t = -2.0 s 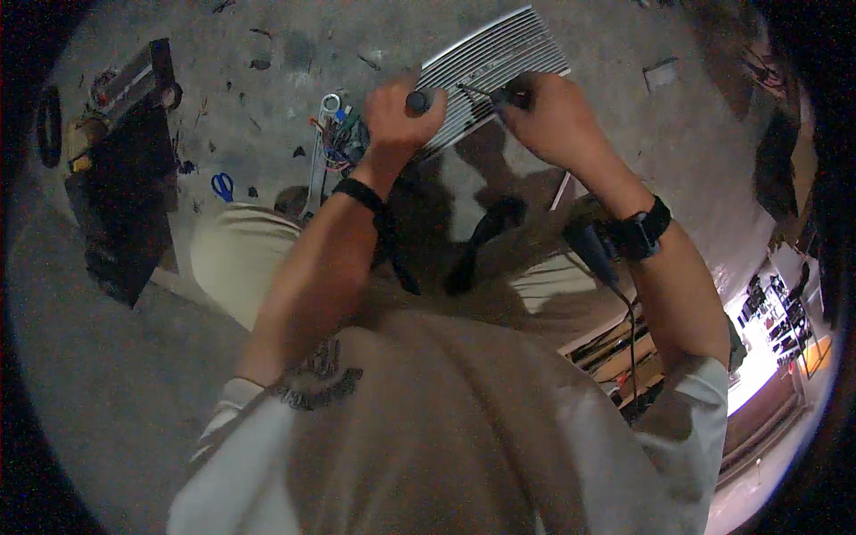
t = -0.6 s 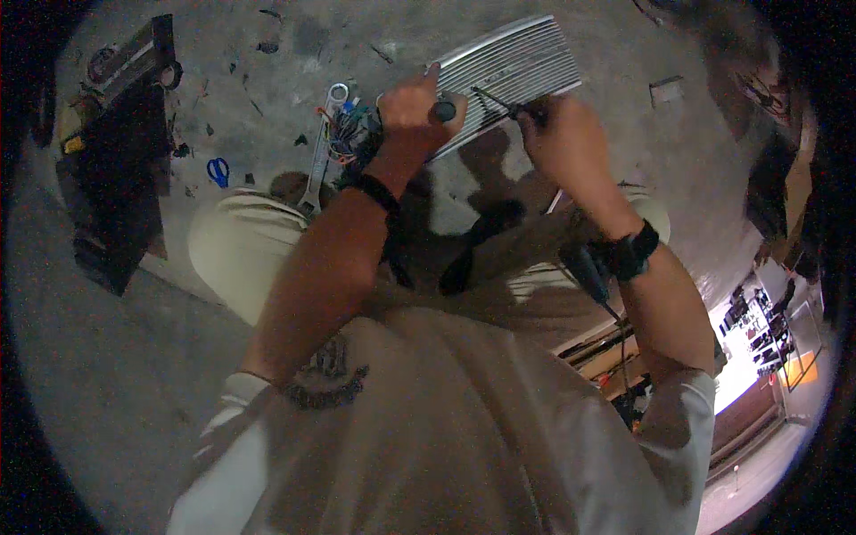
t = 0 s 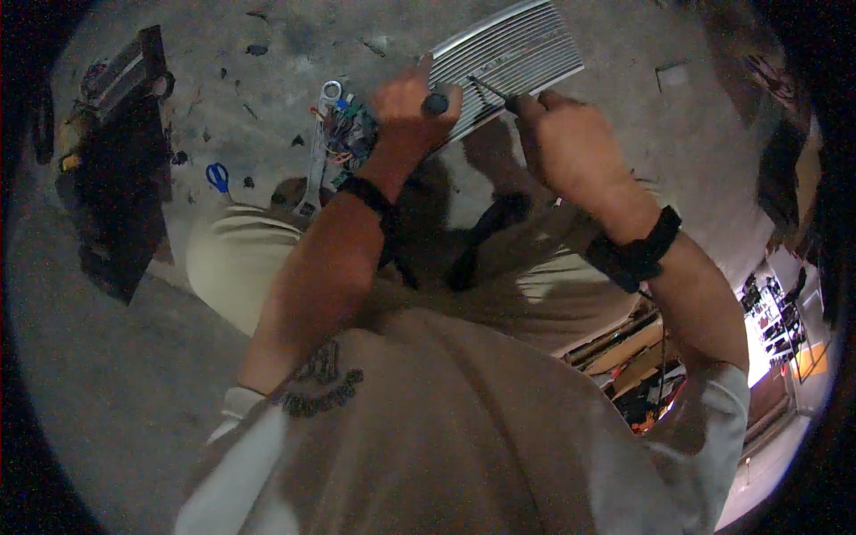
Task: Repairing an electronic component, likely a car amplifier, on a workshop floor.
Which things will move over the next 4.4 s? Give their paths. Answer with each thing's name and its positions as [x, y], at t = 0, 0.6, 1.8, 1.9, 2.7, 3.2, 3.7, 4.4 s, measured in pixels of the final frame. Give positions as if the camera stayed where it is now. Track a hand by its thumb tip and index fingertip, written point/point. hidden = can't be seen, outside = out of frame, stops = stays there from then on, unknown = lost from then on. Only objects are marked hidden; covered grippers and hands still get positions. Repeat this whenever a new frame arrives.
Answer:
red and black screwdriver: [512, 103] [510, 98] [508, 92] [511, 94] [515, 106] [533, 97] stops
green-handled screwdriver: [436, 103] [427, 89] [433, 77] [434, 74] [397, 42] [404, 76] [413, 103] [409, 106]
left hand: [455, 88]/[426, 58] [447, 75]/[430, 51] [450, 69]/[420, 35] [449, 74]/[424, 38] [417, 63]/[389, 56] [428, 88]/[409, 72] [438, 108]/[415, 81] [432, 108]/[414, 88]
right hand: [531, 127]/[530, 110] [524, 123]/[519, 103] [508, 87]/[513, 80] [511, 86]/[517, 78] [525, 93]/[531, 76] [540, 82]/[548, 68] stops

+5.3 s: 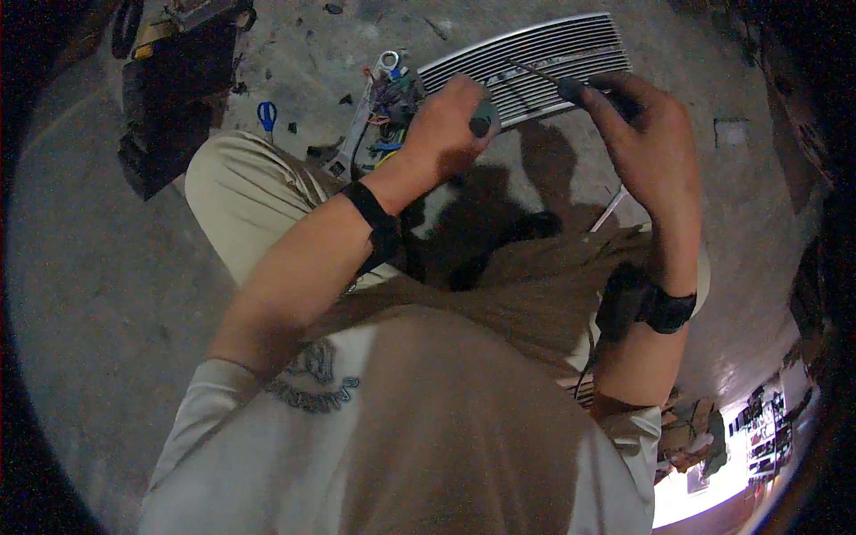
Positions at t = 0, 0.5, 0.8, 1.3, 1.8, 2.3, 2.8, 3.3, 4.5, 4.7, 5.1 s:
red and black screwdriver: [568, 88] [568, 82] [574, 78] [746, 183] [644, 169] stops
green-handled screwdriver: [481, 120] [497, 116] [482, 91] [461, 86] [420, 77] [440, 75] [445, 91] [498, 90] [551, 103] [552, 106] [530, 113]
left hand: [494, 127]/[483, 98] [505, 112]/[497, 93] [506, 83]/[495, 80] [491, 70]/[480, 73] [461, 66]/[451, 74] [476, 68]/[459, 77] [483, 75]/[472, 83] [513, 85]/[498, 82] [544, 125]/[535, 85] [546, 117]/[536, 87] [522, 114]/[510, 76]
right hand: [592, 95]/[602, 84] [593, 90]/[605, 87] [600, 89]/[610, 86] [742, 210]/[747, 196] [634, 187]/[649, 179] [601, 176]/[621, 162] [613, 152]/[628, 137] [549, 196]/[552, 178] [615, 128]/[607, 105] [570, 178]/[560, 165] [495, 213]/[486, 204]

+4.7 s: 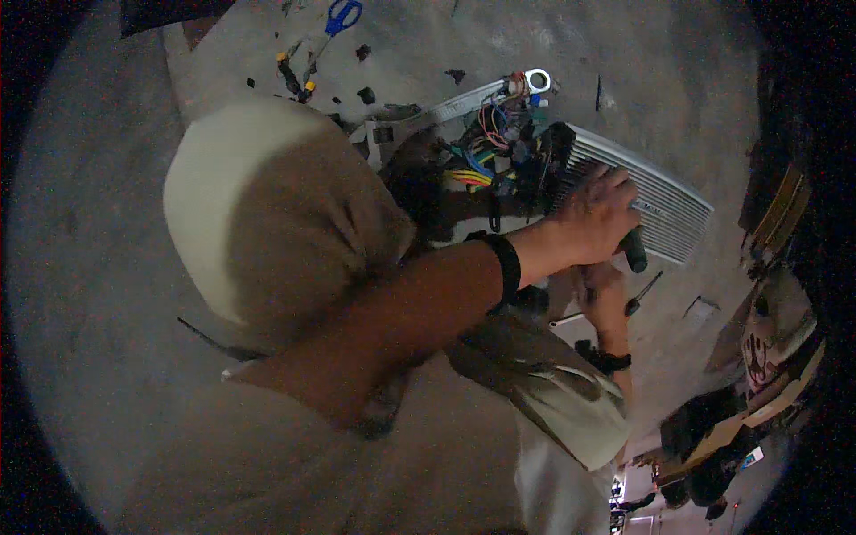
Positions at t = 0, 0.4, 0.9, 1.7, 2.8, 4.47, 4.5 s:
green-handled screwdriver: [631, 243] [616, 238] [607, 255] [612, 157] [604, 178] [611, 218] [612, 219]
green and yellow pliers: hidden hidden hidden hidden [492, 214] [546, 277] [554, 283]
left hand: [620, 246]/[632, 221] [608, 231]/[628, 202] [589, 260]/[616, 232] [636, 178]/[609, 170] [629, 199]/[620, 181] [611, 217]/[622, 205] [610, 216]/[624, 206]
right hand: [583, 278]/[583, 264] [500, 261]/[497, 247] [479, 252]/[479, 239] [458, 241]/[463, 227] [487, 272]/[485, 262] [559, 302]/[565, 278] [563, 305]/[572, 281]

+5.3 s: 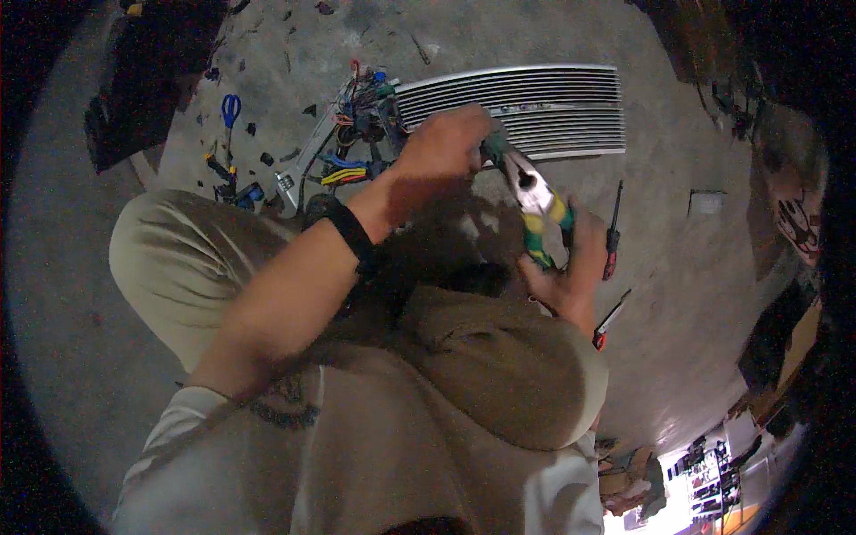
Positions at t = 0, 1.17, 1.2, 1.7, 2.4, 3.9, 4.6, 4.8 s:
green-handled screwdriver: [492, 144] [526, 155] [529, 156] [532, 152] [526, 158] [514, 155] [457, 113] [450, 117]
green and yellow pliers: [538, 207] [557, 185] [563, 188] [560, 180] [595, 203] [560, 210] [548, 206] [548, 206]
left hand: [479, 149]/[493, 129] [516, 166]/[516, 148] [516, 165]/[517, 146] [518, 161]/[520, 147] [511, 161]/[516, 138] [522, 167]/[510, 133] [479, 117]/[455, 62] [475, 112]/[460, 70]
right hand: [521, 252]/[565, 191] [555, 238]/[577, 180] [554, 239]/[581, 184] [549, 232]/[581, 187] [562, 236]/[600, 196] [540, 237]/[579, 222] [588, 156]/[605, 143] [608, 205]/[630, 197]

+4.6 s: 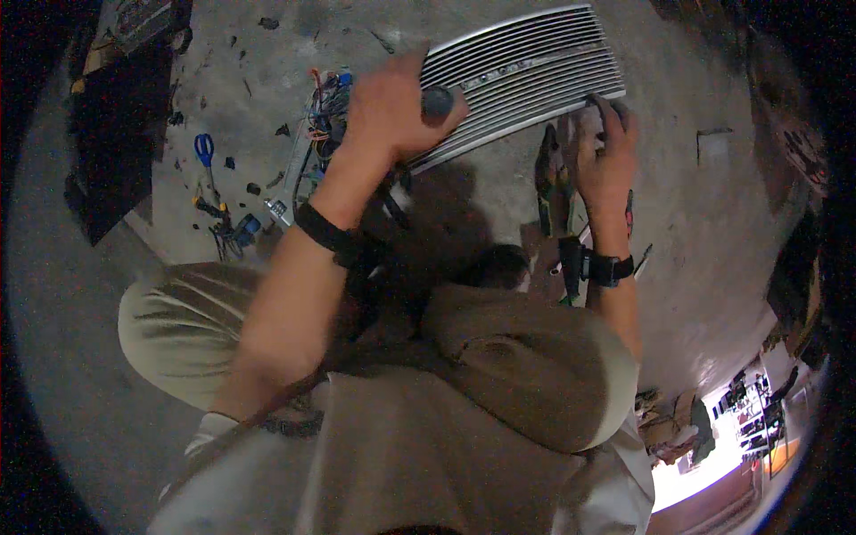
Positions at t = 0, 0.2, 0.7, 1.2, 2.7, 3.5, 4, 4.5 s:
red and black screwdriver: [630, 207] [626, 179] [639, 187] [558, 110] [469, 72] [483, 82] [485, 126] [491, 121]
green-handled screwdriver: [437, 103] [431, 109] [426, 115] [434, 119] [446, 124] [451, 125] [455, 125] [462, 133]
left hand: [461, 102]/[423, 50] [456, 99]/[430, 57] [446, 93]/[433, 61] [451, 93]/[440, 60] [460, 93]/[440, 62] [460, 98]/[442, 60] [464, 99]/[443, 55] [469, 102]/[449, 61]
right hand: [583, 120]/[598, 102] [612, 166]/[633, 153] [630, 207]/[642, 194] [599, 171]/[613, 126] [536, 118]/[512, 72] [550, 138]/[562, 105] [536, 188]/[533, 161] [529, 181]/[527, 146]

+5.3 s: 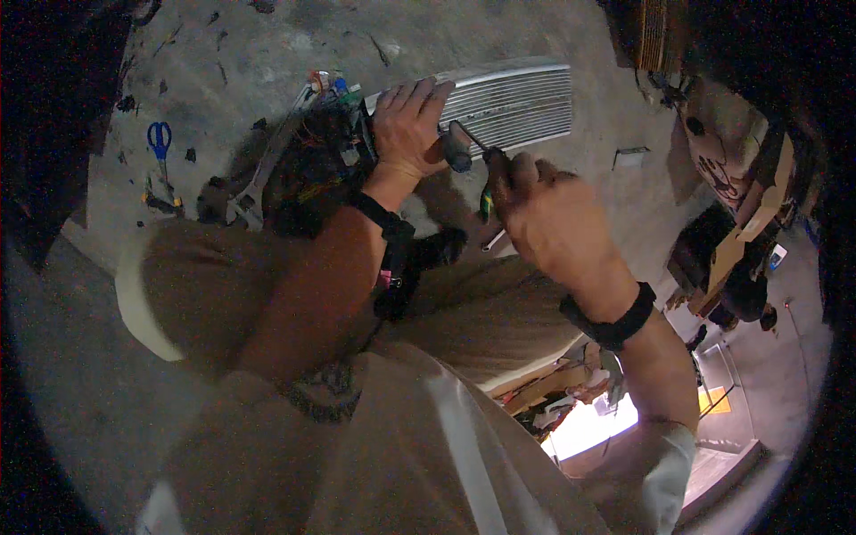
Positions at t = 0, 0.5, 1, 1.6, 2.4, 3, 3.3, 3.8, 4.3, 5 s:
right hand: [518, 195]/[501, 159] [519, 194]/[518, 160] [515, 180]/[507, 154] [517, 172]/[523, 147] [516, 192]/[513, 170] [511, 183]/[515, 167] [517, 205]/[516, 184] [502, 189]/[511, 162] [504, 173]/[499, 159] [508, 164]/[508, 147]

